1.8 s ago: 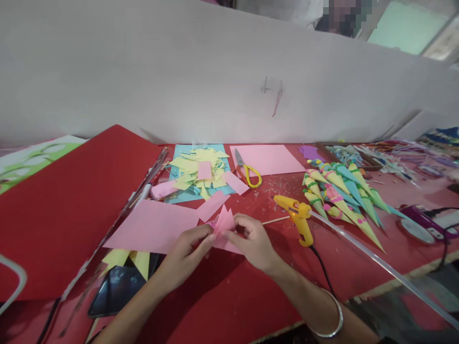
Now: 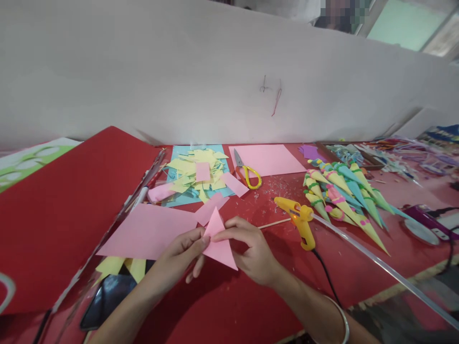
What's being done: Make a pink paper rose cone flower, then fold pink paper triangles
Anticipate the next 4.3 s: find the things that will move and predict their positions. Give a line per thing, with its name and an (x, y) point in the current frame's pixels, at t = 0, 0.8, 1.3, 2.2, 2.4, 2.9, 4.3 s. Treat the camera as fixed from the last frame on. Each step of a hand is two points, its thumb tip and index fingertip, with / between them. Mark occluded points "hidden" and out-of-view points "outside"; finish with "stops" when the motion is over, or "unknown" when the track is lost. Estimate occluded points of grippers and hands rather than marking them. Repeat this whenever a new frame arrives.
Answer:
small folded pink paper flower piece: (218, 241) (220, 232) (221, 235) (223, 231) (222, 229) (224, 224) (236, 214)
left hand: (214, 237)/(205, 255) (225, 248)/(217, 264) (224, 252)/(212, 270) (215, 242)/(209, 267) (215, 243)/(206, 269) (215, 242)/(215, 258) (232, 217)/(226, 234)
right hand: (219, 249)/(209, 245) (224, 237)/(226, 225) (216, 248)/(221, 247) (218, 240)/(217, 253) (222, 234)/(227, 252) (230, 225)/(235, 243) (303, 223)/(302, 219)

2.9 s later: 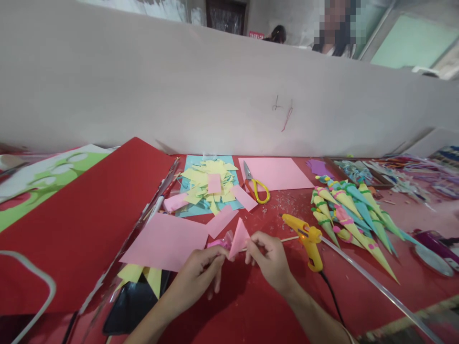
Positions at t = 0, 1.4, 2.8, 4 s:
small folded pink paper flower piece: (240, 239) (248, 228) (240, 230) (240, 230)
pink paper sheet: (165, 243) (165, 243) (179, 239) (257, 297)
yellow hot glue gun: (308, 237) (314, 228) (317, 223) (317, 223)
left hand: (230, 256)/(228, 271) (244, 230)/(237, 247) (169, 234)/(156, 212) (234, 263)/(243, 235)
right hand: (244, 240)/(247, 258) (311, 241)/(311, 236) (303, 275)/(302, 267) (283, 314)/(267, 309)

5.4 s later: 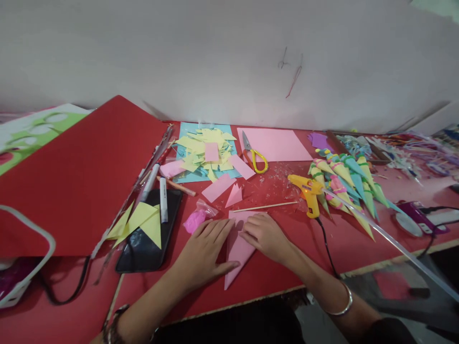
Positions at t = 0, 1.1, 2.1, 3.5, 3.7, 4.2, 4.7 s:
pink paper sheet: (239, 247) (238, 247) (239, 244) (245, 236) stops
left hand: (239, 265)/(234, 223) (237, 269)/(234, 225) (228, 281)/(241, 247) (223, 281)/(239, 245) stops
right hand: (238, 234)/(246, 237) (239, 229)/(244, 234) (238, 228)/(243, 235) (263, 263)/(256, 246) (270, 250)/(263, 236) (247, 294)/(233, 271) (252, 292)/(238, 263)

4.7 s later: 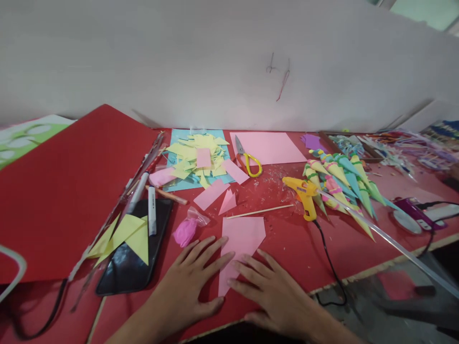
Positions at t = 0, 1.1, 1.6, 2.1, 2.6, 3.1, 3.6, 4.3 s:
pink paper sheet: (240, 246) (238, 246) (242, 279) (235, 281) (233, 266) (233, 253) (231, 253) (229, 253)
left hand: (218, 298)/(234, 255) (219, 307)/(236, 262) (229, 328)/(247, 272) (212, 292)/(238, 284) (199, 288)/(224, 275) (216, 269)/(206, 274) (198, 273)/(194, 282) (215, 277)/(214, 280)
right hand: (249, 309)/(233, 276) (259, 283)/(249, 252) (258, 315)/(245, 279) (255, 287)/(242, 282) (248, 275)/(244, 276) (240, 263)/(244, 264) (238, 258)/(249, 264) (234, 272)/(240, 273)

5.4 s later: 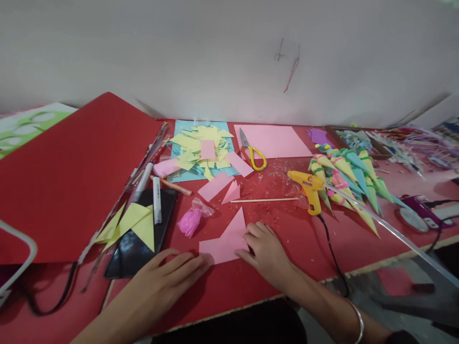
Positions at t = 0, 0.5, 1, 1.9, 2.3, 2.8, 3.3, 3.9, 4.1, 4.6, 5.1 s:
pink paper sheet: (229, 242) (228, 242) (230, 243) (226, 240) (248, 225) (235, 223) (235, 227) (232, 232) (228, 223) (225, 220) (218, 211)
left hand: (180, 274)/(215, 265) (177, 276)/(209, 268) (168, 281)/(206, 272) (178, 273)/(203, 268) (238, 220)/(242, 198) (222, 196)/(225, 200) (230, 199)/(217, 215) (228, 198)/(214, 215) (226, 198)/(214, 214) (224, 199)/(211, 215) (215, 192)/(203, 210)
right hand: (233, 251)/(243, 247) (226, 299)/(214, 266) (257, 278)/(244, 257) (237, 252)/(234, 247) (262, 212)/(246, 220) (243, 199)/(241, 201) (242, 199)/(249, 214) (239, 203)/(247, 220) (241, 203)/(251, 219) (241, 202)/(248, 217) (239, 204)/(242, 215)

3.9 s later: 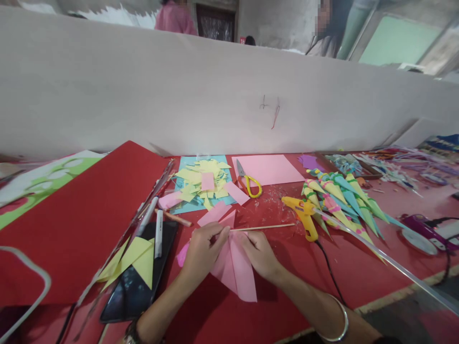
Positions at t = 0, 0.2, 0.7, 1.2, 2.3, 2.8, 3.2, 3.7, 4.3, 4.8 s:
pink paper sheet: (232, 263) (227, 253) (225, 250) (218, 241) (211, 226) (210, 224) (210, 224) (205, 224) (198, 225) (196, 232)
pink rectangular paper strip: hidden hidden hidden (239, 235) (242, 232) (242, 231) (243, 230) (249, 224) stops
left hand: (227, 228)/(214, 245) (226, 227)/(214, 244) (224, 228)/(211, 245) (215, 222)/(204, 240) (220, 222)/(222, 244) (219, 222)/(221, 244) (221, 222)/(223, 245) (217, 220)/(219, 248) (227, 229)/(223, 248) (229, 233)/(236, 237)
right hand: (237, 232)/(246, 250) (239, 231)/(250, 249) (240, 231)/(247, 246) (238, 233)/(241, 245) (245, 227)/(258, 241) (245, 227)/(259, 241) (246, 226)/(259, 240) (254, 218)/(260, 234) (253, 216)/(256, 234) (251, 218)/(252, 229)

